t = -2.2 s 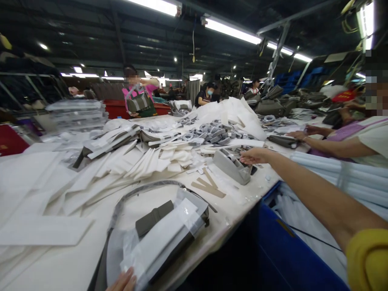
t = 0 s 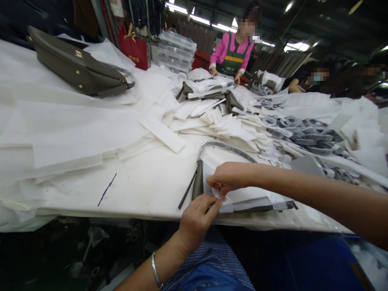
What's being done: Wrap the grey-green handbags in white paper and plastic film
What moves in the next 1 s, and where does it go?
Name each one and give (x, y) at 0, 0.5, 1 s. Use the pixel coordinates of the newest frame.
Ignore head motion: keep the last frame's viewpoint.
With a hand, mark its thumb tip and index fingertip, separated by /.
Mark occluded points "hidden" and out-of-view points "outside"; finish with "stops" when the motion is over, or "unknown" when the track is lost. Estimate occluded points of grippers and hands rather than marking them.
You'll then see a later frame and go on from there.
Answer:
piece of clear tape: (215, 191) (213, 189) (215, 182)
right hand: (221, 195)/(217, 191) (218, 194)/(216, 186) (216, 176)/(217, 166)

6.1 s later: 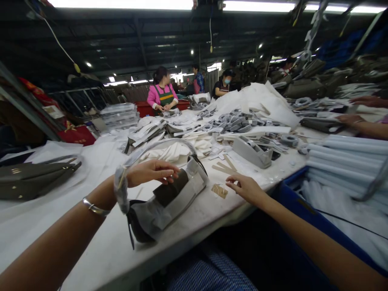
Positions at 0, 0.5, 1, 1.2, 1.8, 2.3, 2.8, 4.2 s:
grey-green handbag wrapped in white paper: (171, 198) (169, 204) (168, 210) (166, 212) (166, 212) (165, 212) (167, 206) (152, 211)
brown hang tag with string: (219, 191) (219, 191) (205, 204) (189, 192) (189, 196) (188, 193) (188, 199) (114, 234)
left hand: (175, 172)/(180, 172) (173, 173)/(178, 170) (188, 175)/(197, 162) (192, 170)/(191, 170) (185, 156)/(190, 160) (180, 148)/(184, 154) (152, 162)/(152, 164) (92, 257)/(107, 226)
right hand: (227, 183)/(226, 182) (222, 176)/(221, 176) (192, 164)/(193, 166) (189, 162)/(188, 161) (193, 179)/(188, 174) (193, 196)/(187, 178) (176, 198)/(173, 191) (107, 237)/(76, 230)

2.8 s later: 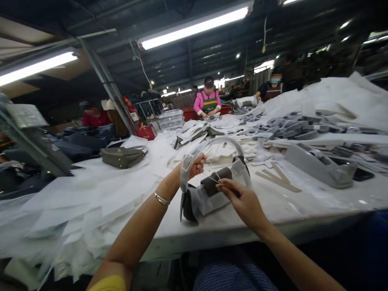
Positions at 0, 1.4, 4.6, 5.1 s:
grey-green handbag wrapped in white paper: (213, 192) (209, 186) (219, 178) (216, 189)
brown hang tag with string: (233, 191) (177, 195) (204, 208) (204, 208)
coiled strap wrapped in film: hidden hidden (325, 170) (207, 159)
left hand: (204, 154)/(203, 156) (172, 202)/(177, 189) (187, 159)/(193, 167) (205, 147)/(203, 150)
right hand: (222, 187)/(219, 181) (180, 194)/(168, 182) (328, 170)/(325, 169) (204, 165)/(204, 162)

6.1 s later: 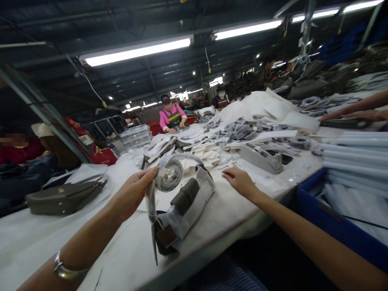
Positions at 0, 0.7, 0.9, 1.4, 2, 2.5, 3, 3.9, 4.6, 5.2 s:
grey-green handbag wrapped in white paper: (185, 209) (182, 206) (181, 207) (180, 219) (181, 221) (179, 226) (181, 224) (180, 230) stops
coiled strap wrapped in film: (169, 174) (174, 170) (176, 174) (181, 170) (184, 169) (188, 173) (189, 174) (187, 177) stops
brown cardboard strip: hidden (231, 176) (213, 177) (189, 184) (170, 172) (185, 184) (172, 174) (182, 181) (188, 188) (180, 190)
left hand: (160, 167)/(166, 174) (168, 164)/(173, 172) (168, 166)/(174, 174) (172, 173)/(175, 179) (175, 175)/(181, 175) (180, 180)/(186, 178) (180, 178)/(166, 160) (183, 182)/(180, 175) (175, 179)/(175, 178) (180, 181)/(180, 175)
right hand: (223, 176)/(221, 177) (227, 176)/(228, 179) (212, 178)/(215, 187) (185, 184)/(196, 195) (177, 181)/(182, 190) (189, 183)/(185, 182) (180, 179)/(181, 184) (181, 189)/(182, 185) (188, 200)/(181, 186) (183, 189)/(180, 188)

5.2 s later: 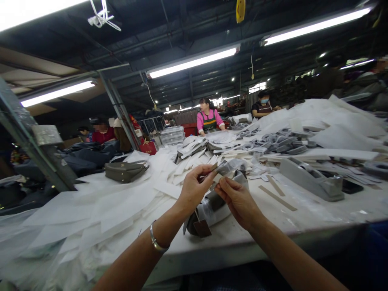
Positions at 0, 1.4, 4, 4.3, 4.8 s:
grey-green handbag wrapped in white paper: (211, 212) (223, 204) (219, 195) (218, 197) (212, 203)
coiled strap wrapped in film: (223, 171) (222, 175) (207, 175) (211, 170) (209, 174)
brown cardboard strip: (216, 180) (222, 184) (204, 173) (211, 170) (210, 172)
piece of clear tape: hidden hidden hidden (253, 182) (213, 181)
left hand: (217, 173)/(216, 169) (205, 183)/(210, 171) (206, 173)/(200, 168) (211, 174)/(208, 168) (211, 177)/(209, 171)
right hand: (220, 179)/(216, 179) (210, 184)/(209, 187) unknown

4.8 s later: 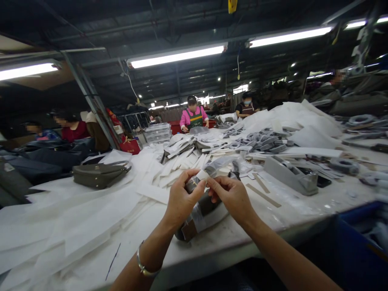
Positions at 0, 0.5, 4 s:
grey-green handbag with gold studs: (100, 175) (100, 175) (107, 155)
left hand: (203, 182)/(201, 175) (205, 181)/(203, 176) (111, 155)/(113, 156)
right hand: (207, 179)/(207, 188) (209, 181)/(213, 204) unknown

